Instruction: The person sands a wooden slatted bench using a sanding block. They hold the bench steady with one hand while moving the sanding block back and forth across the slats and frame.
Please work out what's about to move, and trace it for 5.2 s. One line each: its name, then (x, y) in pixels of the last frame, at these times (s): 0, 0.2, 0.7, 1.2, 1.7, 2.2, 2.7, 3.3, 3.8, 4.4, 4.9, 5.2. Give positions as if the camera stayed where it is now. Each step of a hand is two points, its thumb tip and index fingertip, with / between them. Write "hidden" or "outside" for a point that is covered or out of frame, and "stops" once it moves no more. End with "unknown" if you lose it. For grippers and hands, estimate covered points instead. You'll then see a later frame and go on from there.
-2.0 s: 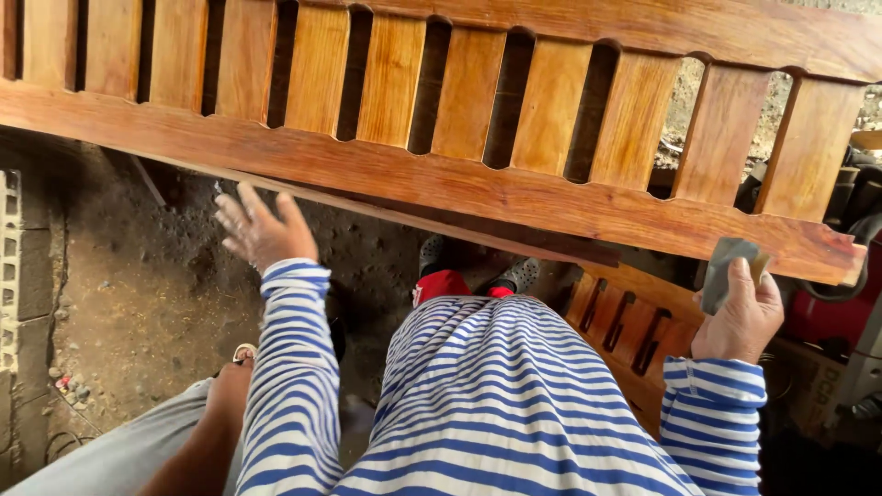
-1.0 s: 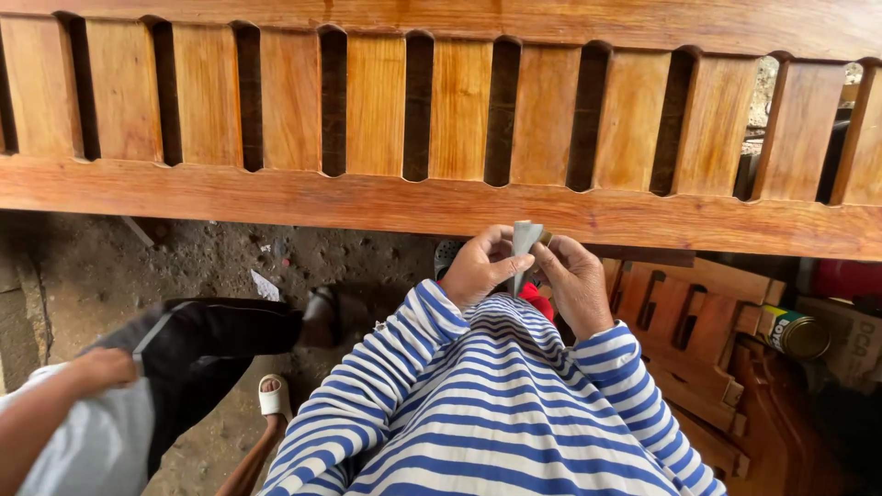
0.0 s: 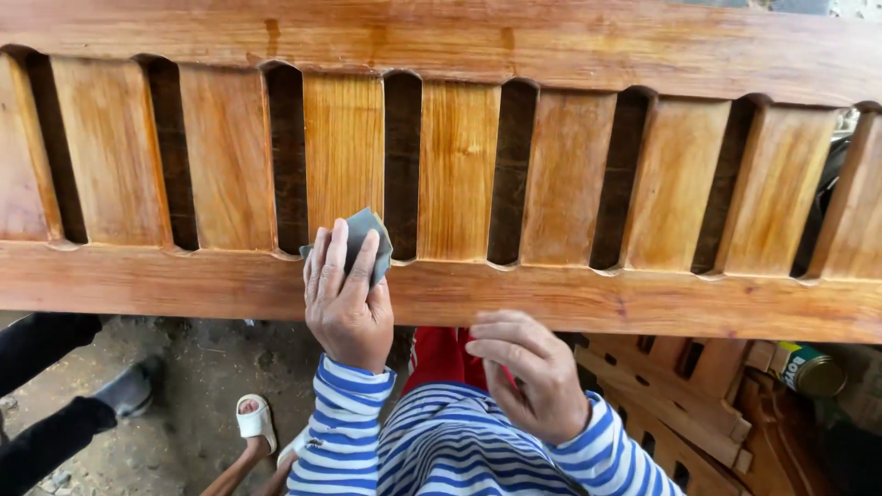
folded gray sandpaper: (356, 247) (357, 244) (356, 247) (520, 247) (545, 196) (537, 171) (560, 182) (581, 107) (587, 153) (603, 148) (604, 120) (565, 241)
left hand: (371, 261)/(374, 235) (387, 263)/(379, 236) (385, 263)/(379, 237) (536, 268)/(539, 256) (556, 213)/(565, 208) (528, 193)/(558, 172) (545, 197)/(579, 179) (573, 132)/(595, 110) (575, 174)/(603, 153) (587, 163)/(617, 150) (582, 143)/(613, 130) (562, 270)/(578, 263)
right hand: (488, 355)/(468, 347) (514, 302)/(514, 260) (473, 326)/(475, 282) (766, 219)/(788, 196) (752, 229)/(777, 208) (762, 225)/(783, 209) (763, 227)/(783, 208) (759, 231)/(785, 211) stops

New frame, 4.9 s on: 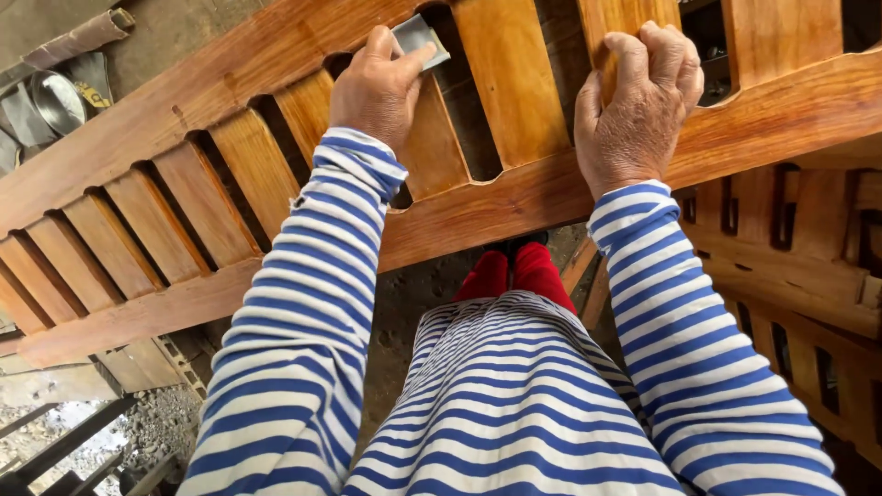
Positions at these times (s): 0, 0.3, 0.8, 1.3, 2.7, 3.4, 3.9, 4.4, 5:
folded gray sandpaper: (415, 45) (423, 167) (401, 116) (385, 75) (391, 157) (382, 47) (406, 36) (409, 54) (444, 158)
left hand: (414, 74)/(425, 51) (433, 192)/(444, 181) (408, 137)/(417, 130) (392, 95)/(401, 94) (400, 168)/(409, 172) (389, 64)/(394, 65) (404, 58)/(416, 49) (394, 82)/(422, 70) (435, 176)/(456, 173)

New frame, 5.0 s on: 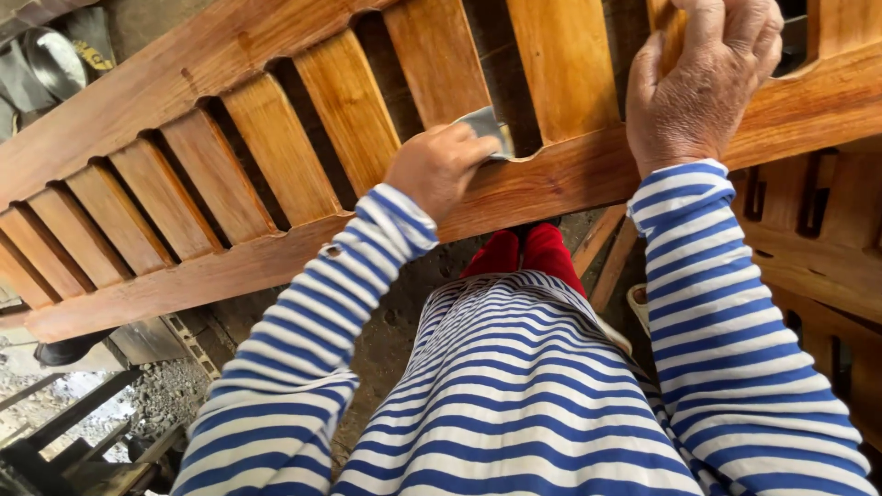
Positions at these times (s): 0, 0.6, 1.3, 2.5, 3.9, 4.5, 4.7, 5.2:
folded gray sandpaper: (481, 135) (466, 76) (428, 8) (337, 174) (402, 178) (526, 199) (530, 211) (504, 225)
left hand: (471, 155)/(494, 151) (459, 97)/(484, 100) (421, 36)/(436, 8) (337, 164)/(345, 148) (388, 178)/(393, 169) (495, 202)/(497, 192) (504, 210)/(506, 206) (484, 233)/(477, 230)
right hand: (661, 35)/outside (666, 39)/(682, 1) (666, 45)/(677, 10) (440, 101)/(462, 23) (463, 208)/(474, 150) (555, 186)/(548, 183) (536, 214)/(534, 196) (498, 228)/(508, 217)

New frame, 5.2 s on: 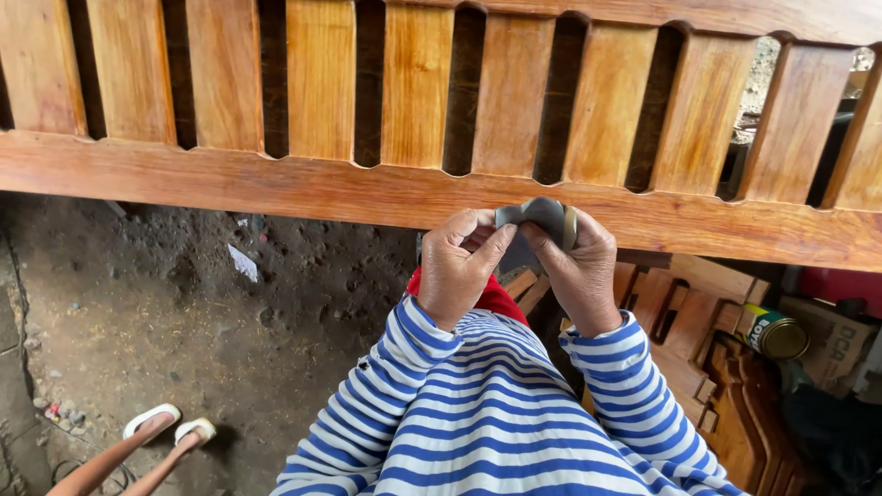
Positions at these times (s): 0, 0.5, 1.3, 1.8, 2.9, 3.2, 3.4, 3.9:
folded gray sandpaper: (533, 227) (486, 204) (552, 168) (505, 153) (508, 91) (501, 125) (515, 47) (524, 77)
left hand: (518, 227)/(509, 223) (472, 206)/(471, 202) (320, 117)/(311, 97) stops
right hand: (523, 229)/(535, 223) (468, 260)/(472, 213) (574, 156)/(569, 159) (494, 185)/(487, 134) (507, 110)/(490, 69) (500, 137)/(485, 112) (510, 63)/(506, 43) (524, 84)/(513, 75)

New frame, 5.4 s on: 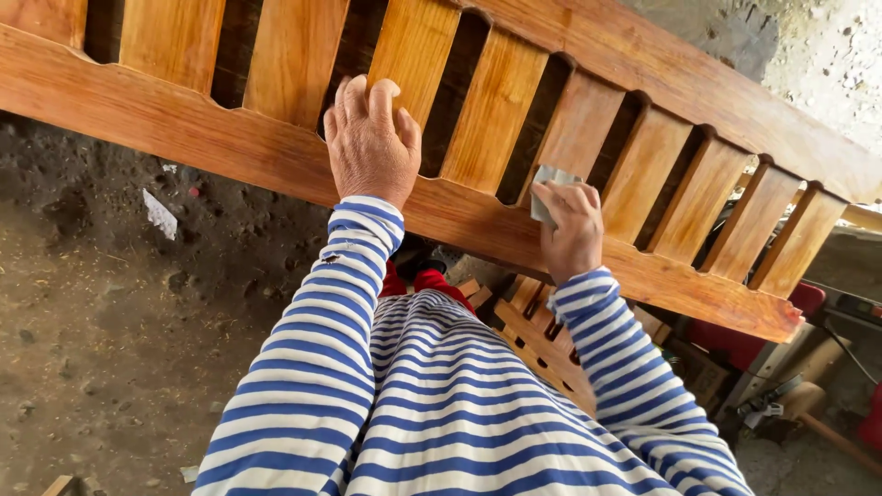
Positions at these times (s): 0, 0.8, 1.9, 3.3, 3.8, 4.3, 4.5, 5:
folded gray sandpaper: (554, 194) (566, 133) (583, 179) (586, 112) (581, 82) (595, 101) (590, 131) (616, 105)
right hand: (546, 207)/(538, 184) (559, 135)/(557, 118) (583, 183)/(581, 157) (580, 121)/(581, 96) (585, 94)/(571, 72) (592, 93)/(588, 87) (585, 126)/(582, 123) (607, 98)/(606, 96)

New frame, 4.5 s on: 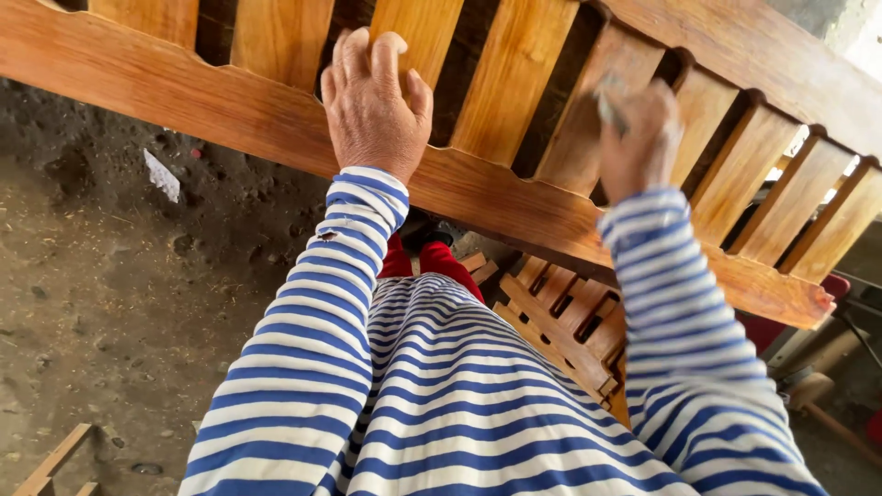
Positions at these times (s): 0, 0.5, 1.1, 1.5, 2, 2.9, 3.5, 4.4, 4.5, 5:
folded gray sandpaper: (612, 105) (643, 76) (657, 65) (593, 154) (557, 162) (538, 268) (553, 263) (593, 147) (603, 126) (597, 139)
left hand: (409, 76)/(400, 50) (410, 77)/(401, 51) (414, 78)/(405, 54) (413, 77)/(404, 54) (413, 76)/(404, 53) (447, 130)/(450, 116) (575, 266)/(578, 263) (554, 153)/(621, 157) (565, 138)/(633, 135) (587, 160)/(619, 148)
right hand: (606, 99)/(603, 95) (633, 67)/(633, 65) (648, 60)/(649, 54) (587, 147)/(585, 133) (550, 164)/(548, 143) (527, 252)/(532, 243) (554, 266)/(552, 266) (746, 212)/(782, 206) (741, 212)/(775, 207) (738, 212)/(776, 206)

